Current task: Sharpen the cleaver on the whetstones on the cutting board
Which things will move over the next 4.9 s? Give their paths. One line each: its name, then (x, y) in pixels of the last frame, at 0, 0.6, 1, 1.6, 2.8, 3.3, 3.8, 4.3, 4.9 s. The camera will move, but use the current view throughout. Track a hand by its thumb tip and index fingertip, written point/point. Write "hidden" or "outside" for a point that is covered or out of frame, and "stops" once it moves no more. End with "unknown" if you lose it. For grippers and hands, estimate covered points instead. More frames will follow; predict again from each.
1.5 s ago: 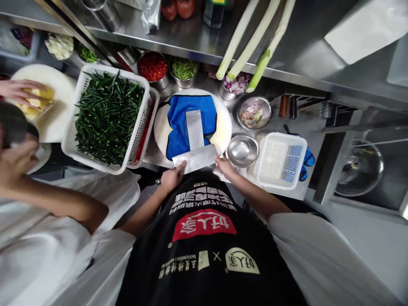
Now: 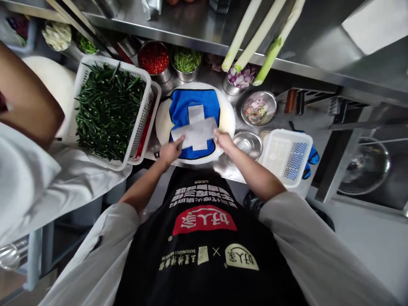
steel cleaver with black handle: (194, 133) (194, 155) (191, 147) (192, 137) (191, 130) (192, 137) (194, 158) (196, 143) (194, 133)
left hand: (180, 153)/(182, 140) (180, 165)/(181, 151) (179, 162)/(180, 149) (178, 157)/(180, 143) (178, 155)/(178, 141) (179, 156)/(179, 143) (180, 165)/(181, 152) (182, 158)/(185, 145) (180, 151)/(182, 139)
right hand: (215, 134)/(217, 141) (213, 144)/(217, 151) (209, 137)/(214, 144) (211, 134)/(214, 142) (212, 131)/(215, 140) (212, 135)/(216, 143) (211, 142)/(215, 148) unknown

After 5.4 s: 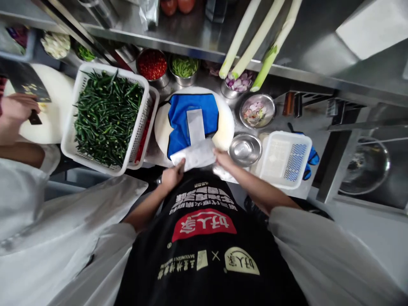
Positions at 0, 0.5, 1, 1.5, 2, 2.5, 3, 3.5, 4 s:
steel cleaver with black handle: (193, 155) (192, 139) (193, 126) (195, 145) (197, 156) (196, 158) (190, 144) (190, 141) (193, 163)
left hand: (180, 167)/(181, 154) (179, 158)/(180, 144) (179, 151)/(182, 137) (181, 161)/(184, 147) (183, 164)/(185, 151) (182, 169)/(184, 155) (178, 163)/(179, 149) (177, 163)/(178, 149) (179, 170)/(181, 157)
right hand: (212, 144)/(214, 151) (212, 135)/(215, 143) (214, 129)/(217, 138) (216, 141)/(218, 150) (216, 144)/(220, 153) (214, 148)/(218, 156) (211, 140)/(214, 148) (210, 141)/(214, 149) unknown

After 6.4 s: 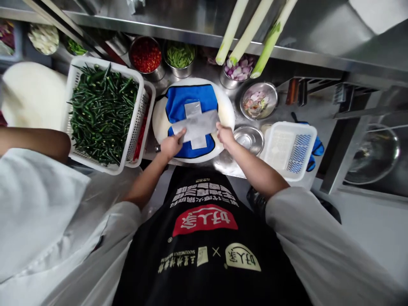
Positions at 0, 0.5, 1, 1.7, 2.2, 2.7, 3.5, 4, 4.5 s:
steel cleaver with black handle: (195, 126) (195, 151) (198, 157) (196, 140) (199, 159) (196, 151) (193, 144) (194, 155) (194, 157)
left hand: (180, 151)/(183, 137) (181, 160)/(183, 148) (182, 165)/(184, 152) (182, 156)/(185, 143) (183, 164)/(186, 151) (182, 164)/(183, 152) (180, 157)/(181, 144) (179, 162)/(182, 149) (179, 165)/(181, 152)

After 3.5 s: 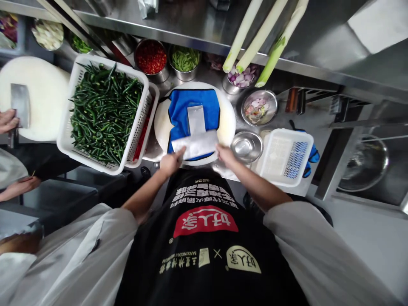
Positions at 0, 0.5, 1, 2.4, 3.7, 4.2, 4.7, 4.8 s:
steel cleaver with black handle: (194, 145) (195, 156) (195, 158) (192, 147) (202, 135) (203, 128) (205, 136) (207, 157)
left hand: (180, 157)/(182, 145) (180, 163)/(182, 150) (179, 166)/(182, 153) (178, 163)/(180, 150) (211, 154)/(210, 160) (197, 144)/(191, 130) (197, 152)/(194, 138) (199, 165)/(197, 151)
right hand: (215, 139)/(219, 149) (214, 141)/(217, 151) (214, 147)/(217, 156) (211, 143)/(217, 152) (218, 159)/(217, 145) (220, 146)/(219, 133) (222, 154)/(221, 141) (225, 166)/(224, 154)

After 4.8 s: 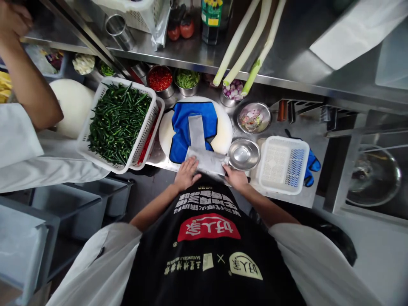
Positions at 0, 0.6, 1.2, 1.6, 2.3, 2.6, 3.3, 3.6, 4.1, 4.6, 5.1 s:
steel cleaver with black handle: (207, 162) (204, 138) (203, 144) (203, 148) (200, 134) (204, 157) (203, 150) (200, 132) (201, 140) (203, 155) (205, 162)
left hand: (198, 168)/(197, 155) (196, 153)/(194, 142) (195, 158)/(194, 147) (195, 160)/(193, 148) (193, 152)/(191, 140) (194, 167)/(194, 154) (194, 162)/(193, 149) (191, 149)/(190, 138) (192, 154)/(191, 142) (193, 164)/(193, 152) (195, 168)/(195, 156)
right hand: (224, 170)/(222, 159) (222, 155)/(219, 143) (222, 161)/(219, 149) (221, 161)/(218, 150) (219, 153)/(217, 142) (222, 167)/(219, 157) (220, 164)/(218, 153) (218, 151)/(216, 139) (218, 157)/(216, 146) (220, 167)/(217, 156) (221, 170)/(219, 160)

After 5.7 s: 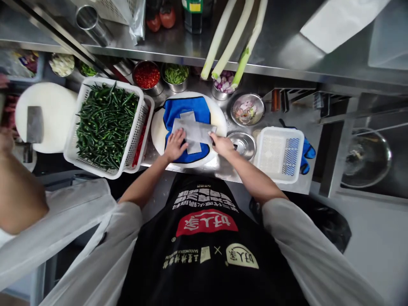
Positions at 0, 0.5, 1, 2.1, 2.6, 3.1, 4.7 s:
steel cleaver with black handle: (195, 132) (193, 133) (198, 153) (244, 147) (282, 178) (276, 173) (265, 161)
left hand: (188, 148)/(186, 137) (187, 150)/(184, 139) (189, 163)/(187, 151) (214, 160)/(215, 159) unknown
right hand: (214, 150)/(212, 138) (212, 151)/(209, 139) (215, 163)/(212, 151) (241, 173)/(242, 170) (267, 199)/(268, 198) (267, 196)/(268, 195) (258, 185)/(261, 183)

